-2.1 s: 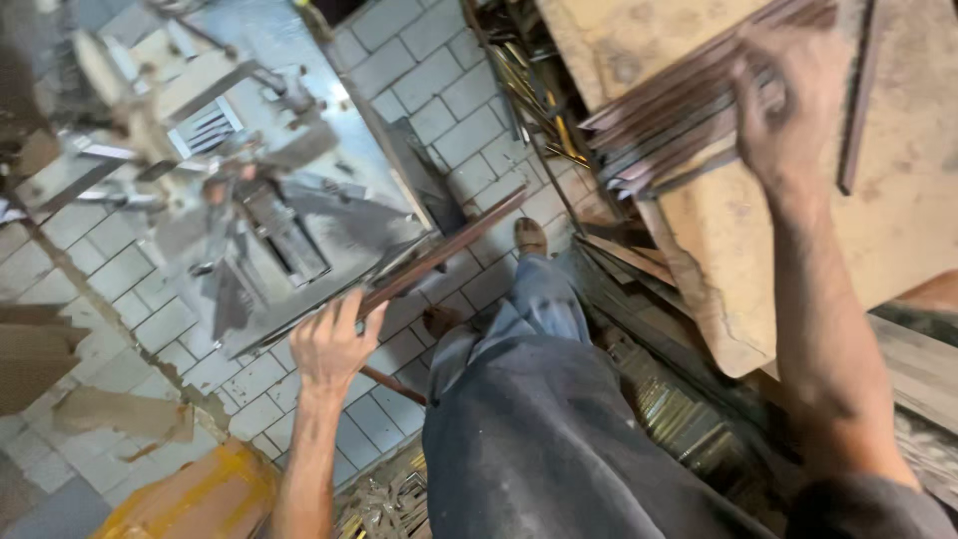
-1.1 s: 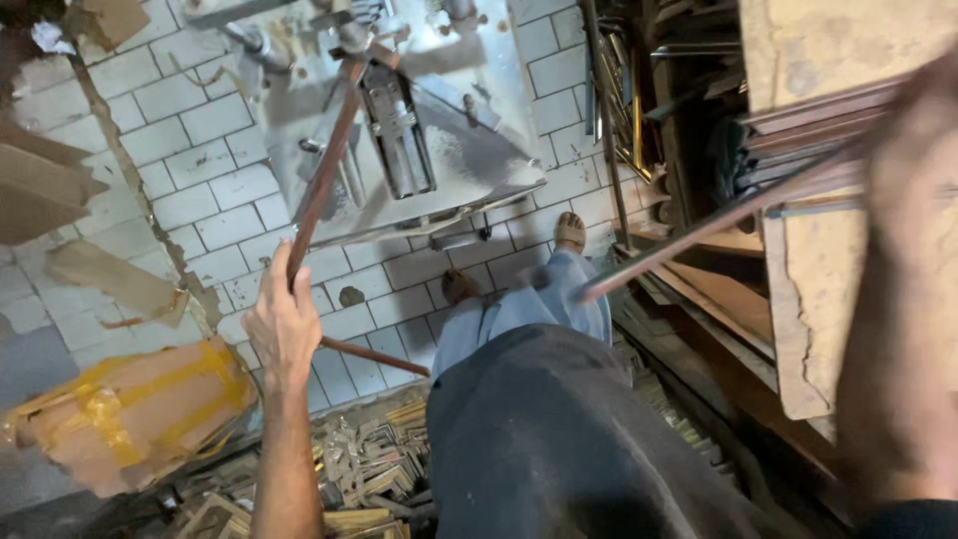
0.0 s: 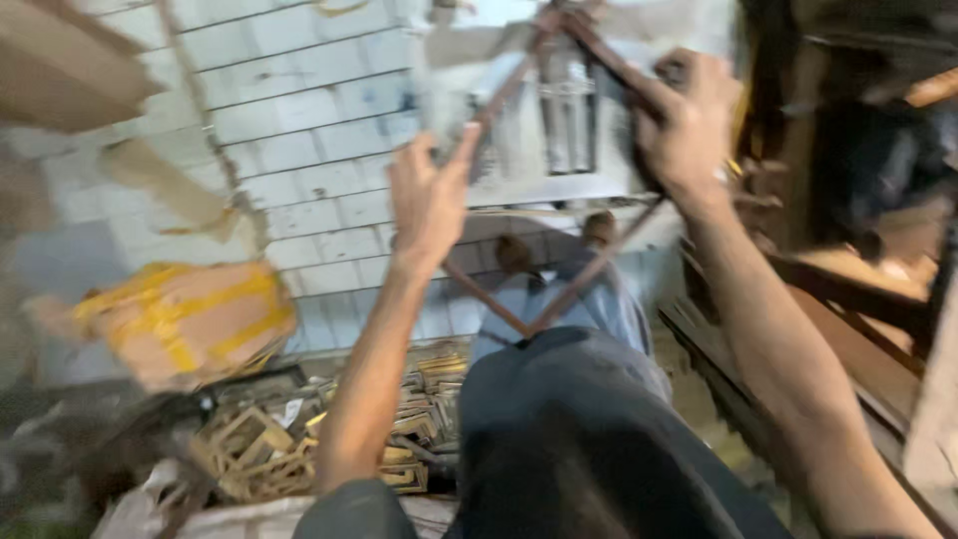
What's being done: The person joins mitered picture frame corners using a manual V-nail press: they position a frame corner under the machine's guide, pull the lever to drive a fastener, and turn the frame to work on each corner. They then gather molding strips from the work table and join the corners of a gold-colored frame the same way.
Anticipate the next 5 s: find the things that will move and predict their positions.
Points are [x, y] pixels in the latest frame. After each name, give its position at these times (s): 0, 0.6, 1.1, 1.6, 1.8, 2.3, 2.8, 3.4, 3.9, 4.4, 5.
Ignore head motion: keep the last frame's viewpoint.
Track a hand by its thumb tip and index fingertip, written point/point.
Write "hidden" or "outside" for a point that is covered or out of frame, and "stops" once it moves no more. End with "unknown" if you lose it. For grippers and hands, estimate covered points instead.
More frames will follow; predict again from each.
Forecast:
brown picture frame: [545, 177] [557, 166] [553, 171] [530, 187] [534, 184] [537, 175] [533, 185] [533, 182] [502, 203] [536, 226] [538, 215]
left hand: [453, 172]/[474, 128] [520, 87]/[522, 46] [515, 94]/[516, 55] [509, 103]/[506, 73] [514, 103]/[514, 73] [514, 88]/[509, 60] [509, 110]/[507, 82] [512, 101]/[509, 70] [448, 313]/[456, 309] [489, 122]/[485, 104] [565, 71]/[545, 44]
right hand: [645, 114]/[634, 83] [642, 89]/[641, 66] [642, 96]/[634, 70] [635, 109]/[626, 73] [636, 106]/[629, 69] [638, 88]/[631, 56] [637, 111]/[627, 73] [639, 97]/[630, 62] [533, 133]/[534, 90] [569, 294]/[574, 287] [634, 146]/[632, 109]

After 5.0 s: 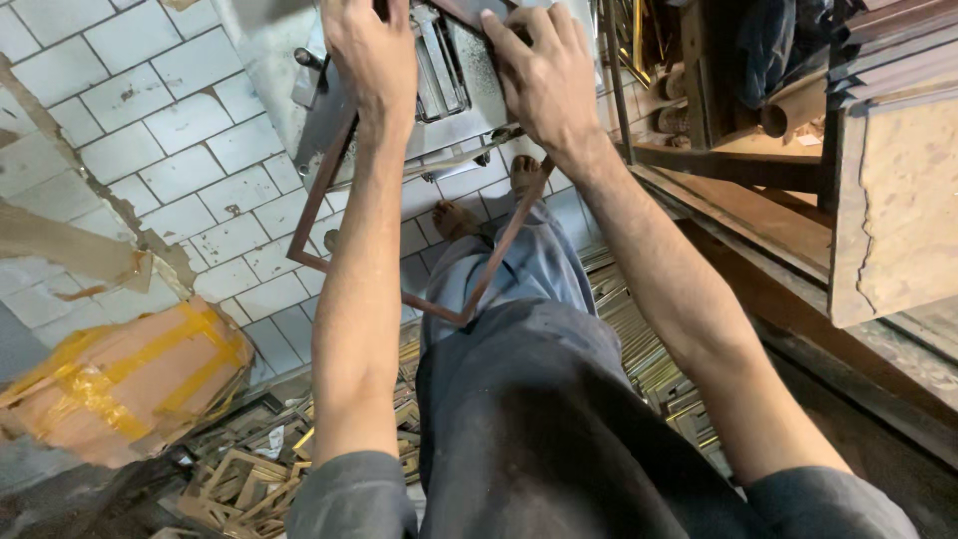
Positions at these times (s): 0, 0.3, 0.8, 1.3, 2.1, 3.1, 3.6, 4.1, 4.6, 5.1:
brown picture frame: [434, 165] [423, 146] [420, 135] [411, 128] [408, 142] outside hidden hidden hidden hidden
left hand: outside [355, 71]/[335, 41] [362, 57]/[343, 29] [357, 40]/[336, 12] [356, 45]/[338, 20] [520, 38]/outside outside [848, 22]/outside outside [939, 54]/outside
right hand: [511, 64]/[496, 21] [511, 39]/[497, 17] [488, 28]/outside [470, 9]/outside [479, 32]/outside [881, 132]/[875, 130] unknown

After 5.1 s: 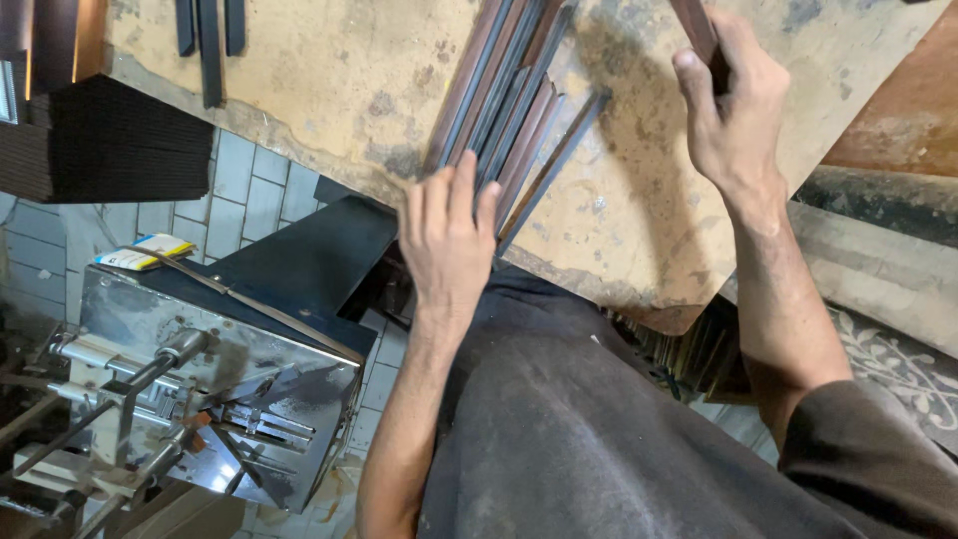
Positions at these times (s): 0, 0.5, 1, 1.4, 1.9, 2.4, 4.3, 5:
long brown molding strip: [695, 27] [673, 51] [559, 28] [317, 369] [301, 353] [315, 349] [310, 340] [303, 347]
short brown molding strip: [527, 150] [514, 159] [328, 334] [262, 464] [226, 457] [224, 458] [224, 453] [220, 444]
left hand: [494, 184]/[467, 154] [495, 202]/[493, 201] [371, 335]/[349, 317] [311, 440]/[284, 437] [261, 412]/[245, 414] [268, 414]/[242, 417] [255, 406]/[233, 410] [268, 408]/[247, 408]
right hand: [682, 70]/[686, 36] [669, 96]/[681, 72] [581, 136]/[571, 82] [392, 351]/[349, 357] [306, 350]/[279, 357] [296, 350]/[277, 352] [284, 345]/[263, 347] [310, 340]/[264, 348]

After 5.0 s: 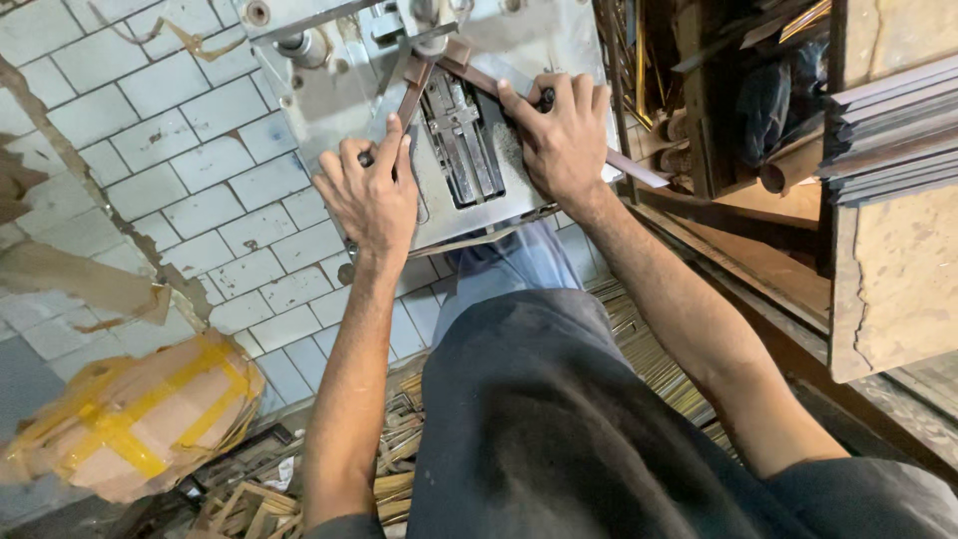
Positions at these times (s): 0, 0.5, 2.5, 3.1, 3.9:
short brown molding strip: hidden hidden [424, 149] [395, 115] [396, 117]
long brown molding strip: hidden hidden [909, 113] [531, 132] [576, 120]
left hand: [406, 143]/[395, 119] [403, 166]/[396, 144] [412, 237]/[400, 202] [399, 140]/[390, 125] [407, 124]/[390, 102]
right hand: [529, 127]/[505, 83] [562, 175]/[565, 122] [891, 79]/[875, 41] [545, 151]/[529, 117] [511, 100]/[522, 86]

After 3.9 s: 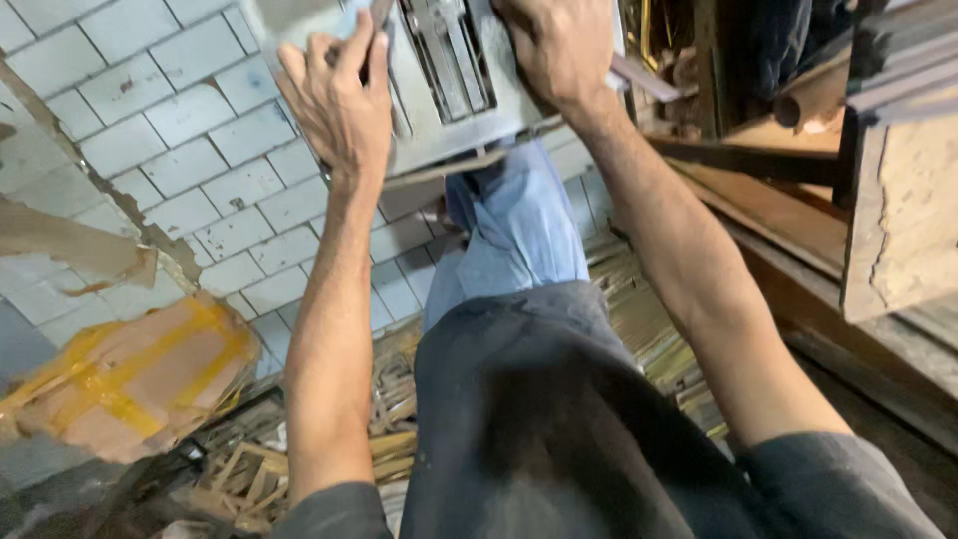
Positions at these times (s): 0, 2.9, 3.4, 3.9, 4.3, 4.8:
left hand: [385, 37]/[364, 8] [323, 166]/[316, 116] [357, 113]/[357, 68] [383, 35]/[365, 4] [390, 53]/[374, 20] [394, 76]/[359, 35]
right hand: [503, 14]/outside [563, 50]/[523, 17] [529, 32]/[518, 16] [520, 23]/[511, 6] [530, 23]/outside [522, 10]/outside

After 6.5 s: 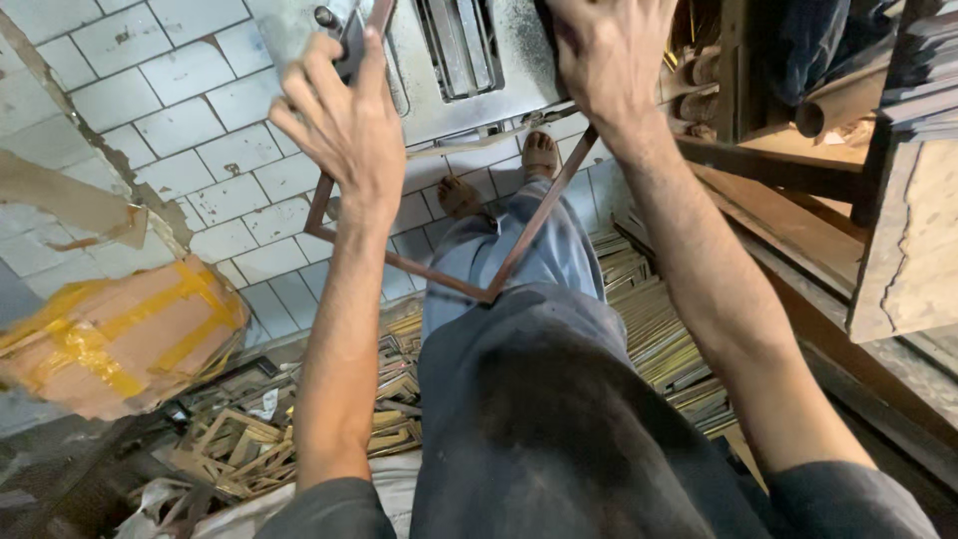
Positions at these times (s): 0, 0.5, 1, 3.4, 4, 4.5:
second brown picture frame: [461, 132] [446, 123] [445, 110] hidden hidden hidden
left hand: [388, 36]/[373, 14] [391, 13]/outside [392, 3]/outside [889, 8]/outside [595, 112]/[586, 82] [423, 189]/[395, 165]

